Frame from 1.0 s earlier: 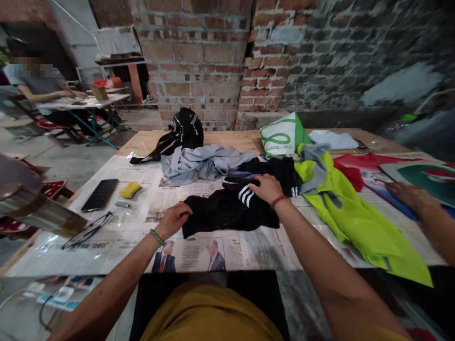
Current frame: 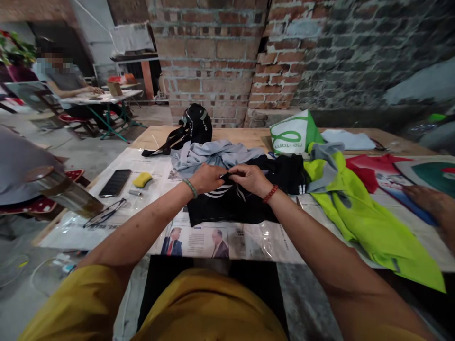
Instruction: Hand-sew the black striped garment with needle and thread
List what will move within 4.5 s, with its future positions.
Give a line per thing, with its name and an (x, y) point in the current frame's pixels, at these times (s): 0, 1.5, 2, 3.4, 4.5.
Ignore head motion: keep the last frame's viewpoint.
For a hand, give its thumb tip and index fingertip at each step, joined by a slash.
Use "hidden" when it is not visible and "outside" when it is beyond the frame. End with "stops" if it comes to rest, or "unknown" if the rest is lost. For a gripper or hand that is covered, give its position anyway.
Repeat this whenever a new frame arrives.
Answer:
left hand: (222, 180)/(226, 175) (192, 224)/(199, 227) (198, 228)/(203, 219) (200, 229)/(205, 220) (200, 229)/(205, 226)
right hand: (229, 177)/(227, 175) (257, 199)/(256, 196) (249, 227)/(249, 226) (251, 257)/(251, 260) (254, 237)/(249, 233)

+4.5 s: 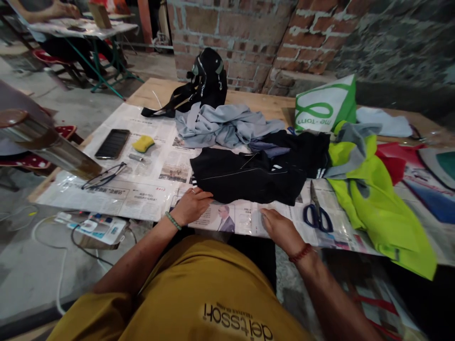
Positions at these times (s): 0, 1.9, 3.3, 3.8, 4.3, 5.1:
left hand: (208, 204)/(213, 201) (207, 201)/(213, 200) (224, 180)/(231, 176) (253, 175)/(255, 178) (263, 169)/(264, 171) (245, 168)/(249, 168)

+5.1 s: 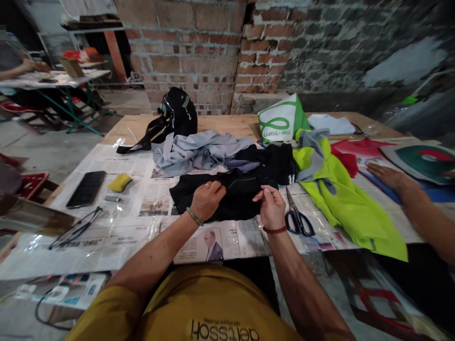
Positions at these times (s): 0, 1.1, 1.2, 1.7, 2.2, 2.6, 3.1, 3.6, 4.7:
sewing needle with white thread: hidden (238, 208) (238, 207) (238, 207) (235, 209) (235, 207) (230, 199) (231, 201) (229, 195)
left hand: (219, 192)/(223, 191) (225, 203)/(228, 203) (226, 203)/(229, 203) (226, 205)/(232, 203) (226, 207)/(234, 206) (228, 209)/(232, 204) (224, 208)/(231, 203) (223, 208)/(232, 204) (226, 205)/(226, 209)

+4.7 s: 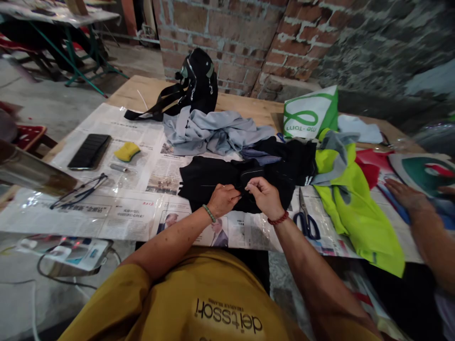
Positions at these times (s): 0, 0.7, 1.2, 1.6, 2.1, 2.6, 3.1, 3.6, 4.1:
sewing needle with white thread: (247, 186) (260, 176) (297, 132) (331, 93) (307, 124) (272, 156) (247, 179) (242, 188) (240, 191)
right hand: (249, 184)/(249, 186) (264, 166)/(265, 168) (305, 118)/(309, 118) (349, 82)/(354, 76) (315, 111)/(319, 112) (358, 184)/(359, 182) (258, 179)/(248, 179) (250, 187)/(243, 188) (249, 189)/(242, 191)

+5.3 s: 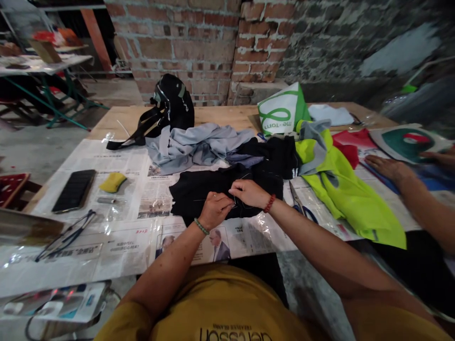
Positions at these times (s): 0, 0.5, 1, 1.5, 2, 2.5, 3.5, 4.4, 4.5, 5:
sewing needle with white thread: (232, 195) (235, 192) (233, 205) (236, 203) (233, 203) stops
left hand: (233, 204)/(234, 206) (227, 200)/(229, 202) (228, 201)/(230, 203) (231, 205)/(233, 207) (230, 205)/(232, 207) (229, 204)/(231, 205) (231, 205)/(234, 206) (229, 208)/(233, 208) (230, 208)/(233, 208) (142, 206)/(128, 203)
right hand: (230, 190)/(234, 196) (241, 184)/(234, 181) (240, 220)/(236, 221) (239, 201)/(237, 201) (255, 190)/(252, 183) (231, 207)/(230, 204) (237, 209)/(234, 208) (235, 212)/(234, 207) (235, 212)/(233, 208) (233, 211)/(231, 209)

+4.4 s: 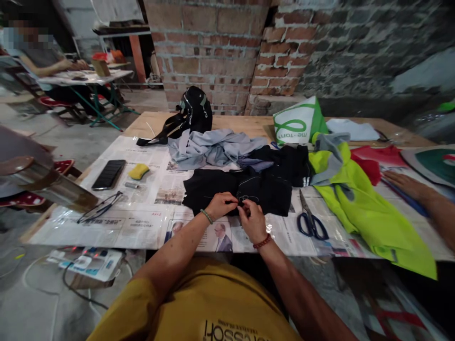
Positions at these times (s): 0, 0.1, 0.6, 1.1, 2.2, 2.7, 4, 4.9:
sewing needle with white thread: (240, 203) (239, 203) (240, 202) (246, 203) (263, 202) (260, 200) (261, 198) (244, 210)
left hand: (237, 203)/(240, 204) (238, 203)/(241, 204) (163, 190)/(152, 186) (223, 190)/(226, 187) (232, 191)/(232, 198) (239, 198)/(239, 186) (221, 185)/(224, 180) (237, 207)/(240, 211)
right hand: (242, 207)/(242, 202) (242, 206)/(241, 203) (240, 206)/(239, 205) (246, 205)/(244, 204) (266, 202)/(267, 193) (262, 200)/(261, 191) (264, 200)/(259, 194) (246, 214)/(245, 210)

